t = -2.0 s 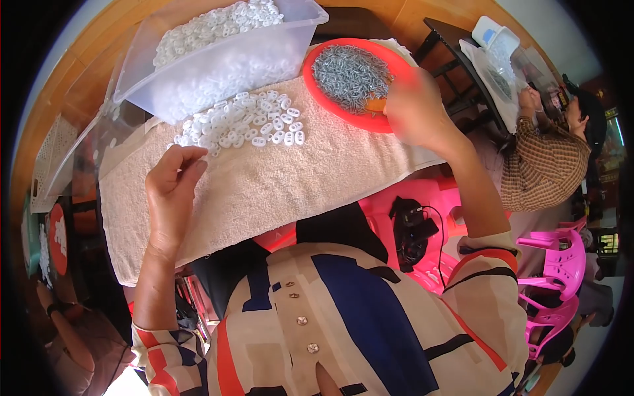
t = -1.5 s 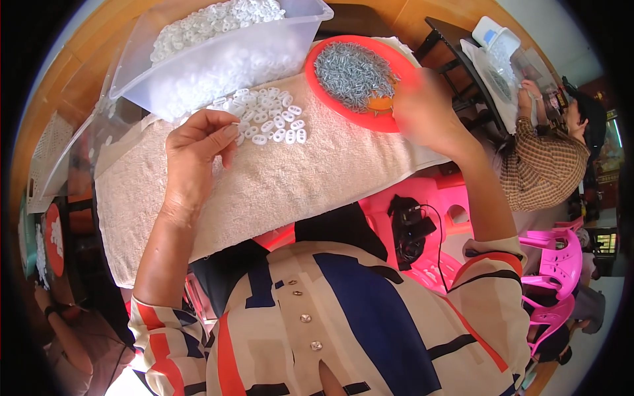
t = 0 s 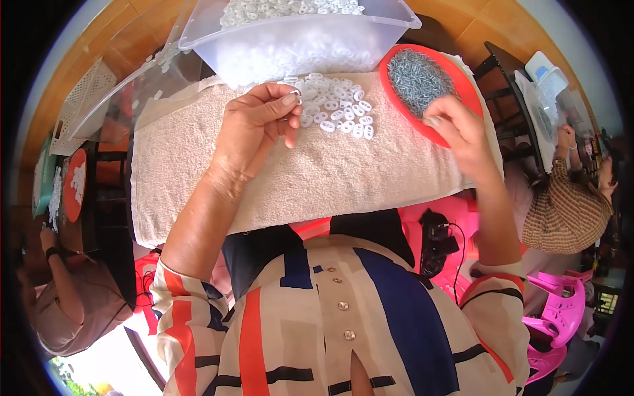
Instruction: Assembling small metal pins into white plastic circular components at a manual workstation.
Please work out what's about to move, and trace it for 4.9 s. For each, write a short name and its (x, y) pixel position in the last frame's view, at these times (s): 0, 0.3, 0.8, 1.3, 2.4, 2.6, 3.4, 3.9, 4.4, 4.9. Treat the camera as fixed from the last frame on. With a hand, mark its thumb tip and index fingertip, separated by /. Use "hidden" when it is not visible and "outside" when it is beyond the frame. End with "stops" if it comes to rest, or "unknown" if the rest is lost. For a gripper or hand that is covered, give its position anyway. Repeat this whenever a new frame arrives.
white plastic oval piece: (296, 94) (301, 96) (295, 92) (295, 94) (297, 96) (300, 98) (294, 94) (271, 89) (259, 90) (253, 94)
small metal pins: (425, 119) (324, 91) (301, 90) (301, 94) (303, 95) (303, 95) (298, 92) (289, 88) hidden hidden
left hand: (289, 96)/(296, 97) (298, 99)/(301, 99) (294, 93)/(297, 95) (296, 95)/(298, 97) (297, 97)/(298, 100) (300, 99)/(300, 102) (294, 96)/(298, 98) (265, 95)/(271, 93) (252, 89)/(262, 89) (243, 92)/(255, 91)
right hand: (434, 120)/(431, 118) (336, 90)/(328, 88) (313, 92)/(305, 85) (312, 93)/(305, 88) (311, 93)/(305, 88) (309, 97)/(303, 87) (307, 93)/(299, 83) (303, 92)/(297, 86) (262, 150)/(259, 142) (259, 149)/(256, 142)

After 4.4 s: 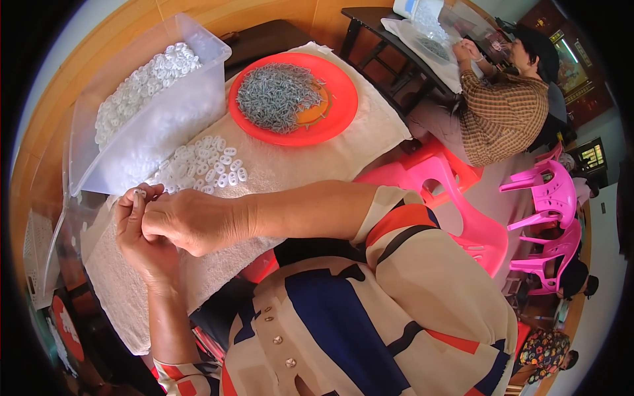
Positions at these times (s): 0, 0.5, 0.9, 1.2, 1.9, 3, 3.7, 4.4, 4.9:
white plastic oval piece: (140, 193) (138, 199) (131, 202) (129, 204) (127, 203) (128, 199) (152, 183) (279, 140) (159, 152)
left hand: (134, 196)/(142, 191) (130, 202)/(138, 195) (124, 205)/(131, 199) (122, 208)/(129, 201) (120, 206)/(129, 200) (123, 203)/(130, 197) (149, 187)/(153, 185) (276, 153)/(279, 139) (156, 157)/(158, 152)
right hand: (167, 240)/(159, 237) (166, 240)/(158, 237) (158, 242)/(155, 237) (160, 243)/(161, 234) (165, 258)/(163, 248) (151, 251)/(153, 240) (158, 174)/(161, 175) (156, 138)/(158, 148) (176, 109)/(175, 117)

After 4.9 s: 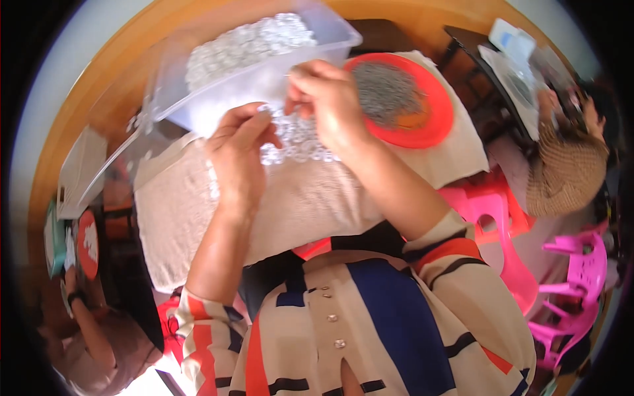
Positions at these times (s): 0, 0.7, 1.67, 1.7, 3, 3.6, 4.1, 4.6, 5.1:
white plastic oval piece: (263, 109) (264, 109) (260, 106) (260, 106) (258, 110) (264, 113) (257, 112) (213, 125) (229, 129)
left hand: (260, 113)/(262, 109) (259, 111)/(262, 109) (256, 110)/(258, 108) (257, 110)/(258, 108) (258, 113)/(259, 112) (264, 117)/(267, 117) (258, 113)/(259, 115) (215, 129)/(216, 130) (231, 132)/(233, 133)
right hand: (292, 75)/(288, 82) (269, 98)/(267, 108) (272, 97)/(271, 101) (272, 97)/(271, 102) (271, 99)/(270, 101) (275, 107)/(275, 111) (268, 108)/(268, 111) (275, 147)/(277, 144) (263, 124)/(263, 122)

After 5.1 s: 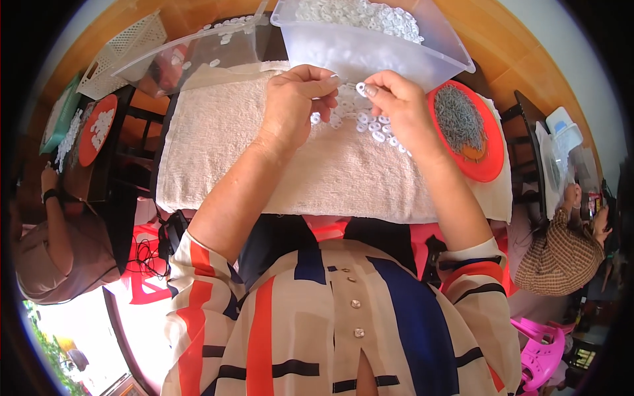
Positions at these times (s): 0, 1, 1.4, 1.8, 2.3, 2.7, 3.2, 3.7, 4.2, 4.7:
white plastic oval piece: (334, 76) (354, 86) (362, 88) (361, 93) (363, 99) (360, 92) (367, 94) (367, 94) (363, 97) (332, 68)
white plastic oval piece: (362, 89) (362, 84) (368, 86) (366, 90) (365, 97) (362, 91) (369, 92) (368, 93) (363, 96) (332, 67)
left hand: (335, 79)/(334, 82) (353, 88)/(351, 91) (362, 90)/(371, 81) (364, 95)/(370, 86) (368, 102)/(370, 92) (362, 96)/(366, 87) (365, 99)/(372, 85) (367, 97)/(371, 85) (361, 104)/(361, 93) (330, 76)/(320, 68)
right hand: (367, 90)/(365, 89) (370, 86)/(363, 91) (379, 84)/(368, 95) (377, 87)/(365, 102) (376, 95)/(363, 107) (374, 89)/(360, 102) (384, 85)/(371, 96) (384, 85)/(373, 99) (381, 88)/(371, 97) (380, 91)/(374, 102)

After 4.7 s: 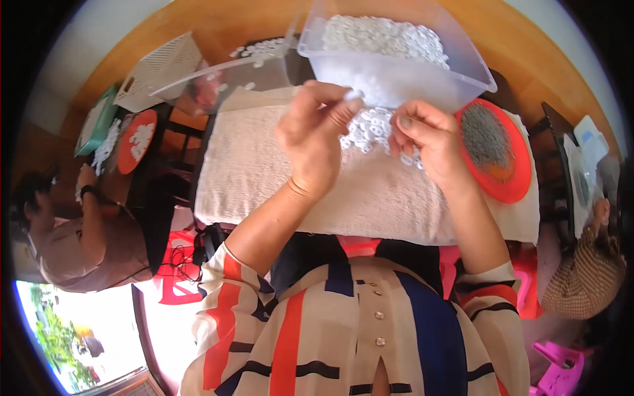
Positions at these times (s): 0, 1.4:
left hand: (353, 102)/(342, 95) (304, 144)/(303, 139)
right hand: (401, 114)/(397, 124) (499, 158)/(495, 153)

